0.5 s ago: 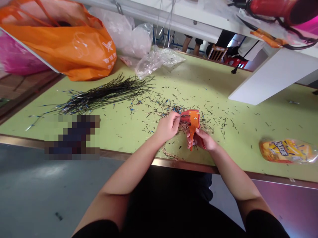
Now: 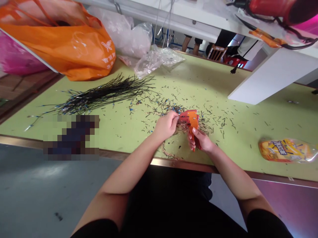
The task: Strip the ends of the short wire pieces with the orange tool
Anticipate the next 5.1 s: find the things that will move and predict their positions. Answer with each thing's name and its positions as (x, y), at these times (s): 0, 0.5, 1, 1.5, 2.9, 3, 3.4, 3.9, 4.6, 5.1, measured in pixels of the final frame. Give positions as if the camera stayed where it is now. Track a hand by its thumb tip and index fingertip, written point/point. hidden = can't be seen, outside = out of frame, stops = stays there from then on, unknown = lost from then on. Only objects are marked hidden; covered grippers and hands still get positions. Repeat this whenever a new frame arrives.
orange wire stripper: (193, 122) (219, 116) (194, 122) (196, 121) (199, 119) stops
short wire pieces: (180, 116) (161, 107) (185, 118) (186, 120) (190, 125) (190, 124) (189, 125) (184, 119) (189, 123) (188, 123)
left hand: (176, 118)/(177, 118) (163, 106)/(164, 108) (181, 120)/(183, 120) (183, 122)/(185, 122) (188, 126)/(188, 126) (187, 126)/(188, 126) (186, 126)/(187, 126) (182, 121)/(182, 122) (185, 123)/(186, 123) (185, 123)/(186, 125)
right hand: (193, 128)/(191, 138) (210, 123)/(204, 128) (190, 130)/(184, 130) (192, 129)/(185, 128) (193, 129)/(188, 136) (194, 128)/(189, 137) (194, 128)/(190, 138) (193, 129)/(184, 127) (191, 126)/(186, 128) (192, 125)/(187, 126)

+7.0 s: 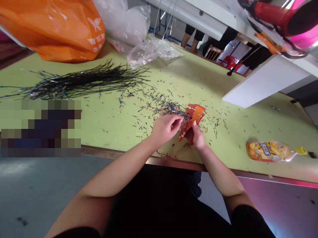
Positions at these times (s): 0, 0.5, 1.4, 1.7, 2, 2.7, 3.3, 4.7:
orange wire stripper: (195, 117) (191, 122) (190, 123) (191, 123) (191, 123) (191, 121) (196, 118) (193, 118)
short wire pieces: (183, 118) (179, 114) (177, 114) (177, 113) (177, 113) (177, 113) (179, 115) (183, 120)
left hand: (180, 120)/(181, 120) (176, 115)/(178, 115) (175, 116)/(175, 115) (174, 116)/(175, 115) (174, 115)/(175, 115) (176, 115)/(176, 116) (176, 117)/(177, 117) (181, 122)/(181, 124)
right hand: (194, 121)/(186, 129) (195, 126)/(182, 135) (191, 126)/(183, 137) (192, 126)/(184, 137) (192, 125)/(183, 137) (189, 125)/(184, 137) (193, 123)/(185, 125) (191, 123)/(184, 133)

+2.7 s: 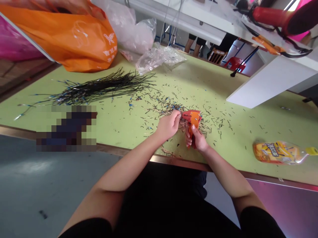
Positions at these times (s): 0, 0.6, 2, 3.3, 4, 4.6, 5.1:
orange wire stripper: (194, 122) (199, 119) (196, 118) (193, 122) (192, 122) (207, 116) (194, 119)
short wire pieces: (181, 114) (183, 116) (187, 120) (180, 115) (179, 114) (178, 112) (185, 119)
left hand: (180, 116)/(181, 118) (180, 118)/(181, 118) (185, 123)/(185, 124) (178, 118)/(179, 116) (178, 117)/(179, 117) (177, 114)/(178, 115) (183, 122)/(183, 121)
right hand: (192, 125)/(188, 137) (197, 124)/(188, 126) (195, 123)/(188, 133) (196, 125)/(187, 137) (191, 126)/(188, 138) (201, 121)/(195, 124) (194, 125)/(184, 126)

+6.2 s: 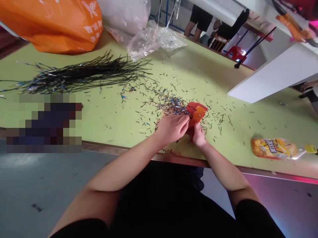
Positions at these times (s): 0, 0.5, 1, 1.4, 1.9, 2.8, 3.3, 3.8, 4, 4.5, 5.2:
orange wire stripper: (197, 114) (197, 115) (198, 114) (197, 114) (199, 115) (213, 116) (202, 117) (213, 116) (217, 116) (238, 115) (197, 120)
short wire pieces: (189, 117) (190, 117) (189, 117) (189, 116) (184, 112) (176, 106) (180, 109) (181, 109) (179, 108) (179, 107) (183, 111)
left hand: (186, 120)/(186, 123) (187, 121)/(186, 123) (185, 120)/(187, 121) (185, 121)/(186, 121) (182, 113)/(182, 115) (175, 107)/(175, 105) (179, 110)/(178, 110) (179, 111)/(180, 111) (178, 110)/(179, 110) (178, 109)/(177, 109) (182, 111)/(180, 111)
right hand: (197, 121)/(185, 121) (198, 121)/(179, 121) (197, 120)/(181, 120) (196, 120)/(184, 127) (193, 120)/(185, 122) (200, 120)/(198, 127) (193, 123)/(189, 122) unknown

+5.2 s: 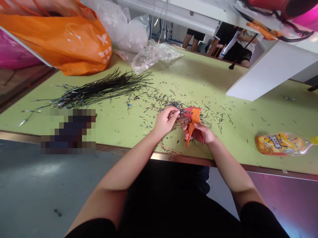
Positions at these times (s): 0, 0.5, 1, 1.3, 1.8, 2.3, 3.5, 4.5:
orange wire stripper: (194, 119) (194, 119) (194, 119) (194, 119) (213, 111) (195, 116) (196, 116) (193, 120)
short wire pieces: (180, 112) (181, 112) (180, 114) (180, 113) (174, 108) (186, 117) (189, 119) (181, 113)
left hand: (179, 112)/(178, 112) (179, 114)/(178, 114) (179, 115)/(180, 116) (178, 115)/(180, 116) (172, 109)/(173, 111) (183, 120)/(183, 121) (187, 123)/(186, 127) (178, 115)/(178, 115)
right hand: (194, 124)/(187, 130) (189, 125)/(187, 131) (188, 123)/(189, 133) (187, 123)/(189, 133) (208, 112)/(202, 117) (196, 119)/(184, 121) (196, 119)/(189, 120) (198, 119)/(187, 132)

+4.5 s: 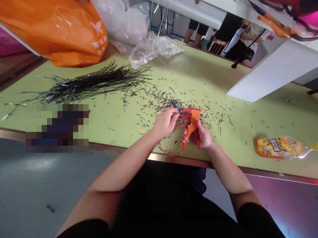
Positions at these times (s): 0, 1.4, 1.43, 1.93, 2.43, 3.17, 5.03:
orange wire stripper: (193, 121) (199, 116) (199, 117) (196, 117) (198, 117) stops
short wire pieces: (180, 112) (181, 114) (183, 114) (186, 119) (190, 122) stops
left hand: (177, 115)/(178, 114) (179, 116)/(179, 116) (179, 117)/(179, 117) (183, 120)/(183, 122) (187, 124)/(185, 127) (187, 123)/(186, 125) (186, 123)/(186, 124)
right hand: (198, 119)/(186, 133) (198, 120)/(187, 124) (197, 120)/(186, 124) (194, 123)/(186, 120) (198, 121)/(188, 124) (198, 121)/(185, 126) (201, 119)/(188, 129)

